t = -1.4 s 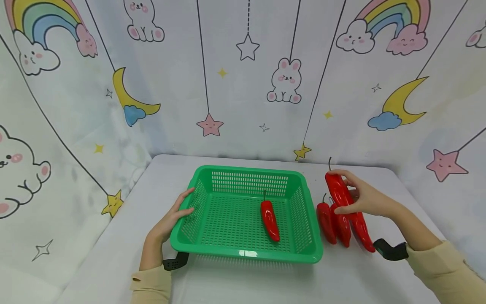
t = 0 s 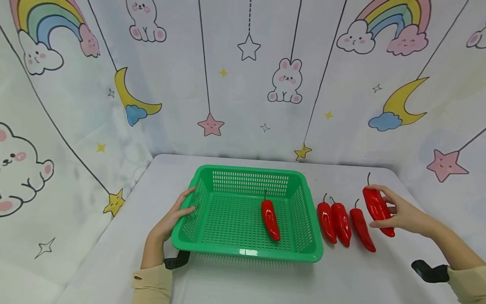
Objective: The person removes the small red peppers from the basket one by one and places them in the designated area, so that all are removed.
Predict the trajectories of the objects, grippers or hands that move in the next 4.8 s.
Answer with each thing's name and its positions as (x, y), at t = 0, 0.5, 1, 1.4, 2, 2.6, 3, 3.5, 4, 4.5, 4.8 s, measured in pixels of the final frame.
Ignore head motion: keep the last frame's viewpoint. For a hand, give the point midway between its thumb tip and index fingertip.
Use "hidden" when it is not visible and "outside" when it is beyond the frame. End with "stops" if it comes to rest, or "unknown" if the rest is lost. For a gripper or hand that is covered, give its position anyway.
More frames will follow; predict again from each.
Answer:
red pepper: (378, 210) (381, 214) (379, 224) (375, 231) (372, 232) (370, 230) (369, 230) (370, 232) (368, 224) stops
right hand: (374, 206) (377, 211) (374, 224) (369, 229) (366, 229) (364, 231) (363, 227) (366, 226) (376, 211) (367, 197) (354, 189)

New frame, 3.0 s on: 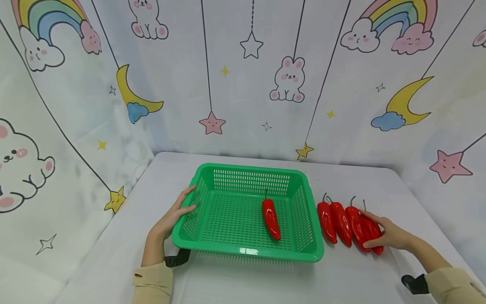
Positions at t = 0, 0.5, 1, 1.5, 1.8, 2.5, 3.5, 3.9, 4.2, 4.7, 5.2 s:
right hand: (364, 228) (368, 227) (378, 212) (369, 198) (355, 190) (322, 182) (278, 193) (268, 204) (266, 213) (264, 219) (266, 221)

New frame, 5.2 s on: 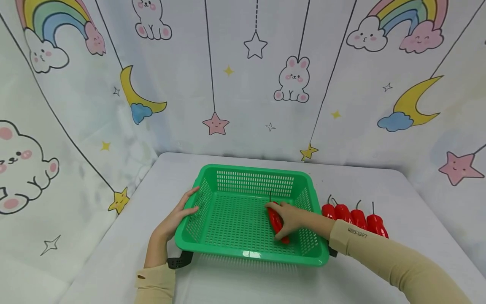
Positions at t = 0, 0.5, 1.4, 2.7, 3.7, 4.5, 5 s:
red pepper: (276, 223) (278, 222) (279, 219) (308, 206) (348, 206) (379, 212) (391, 215)
right hand: (270, 223) (268, 222) (270, 217) (301, 202) (343, 203) (373, 207) (386, 210)

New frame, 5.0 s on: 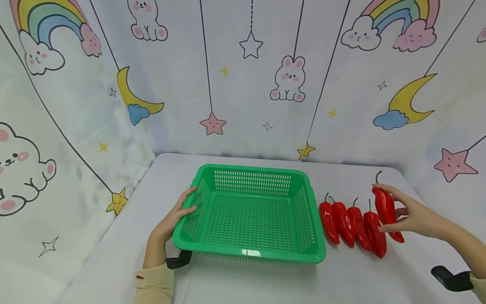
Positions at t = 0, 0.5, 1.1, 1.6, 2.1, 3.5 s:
red pepper: (387, 212) (397, 217) (393, 227) (391, 230) (388, 230) (389, 233)
right hand: (381, 207) (391, 210) (386, 223) (384, 227) (381, 228) (380, 229)

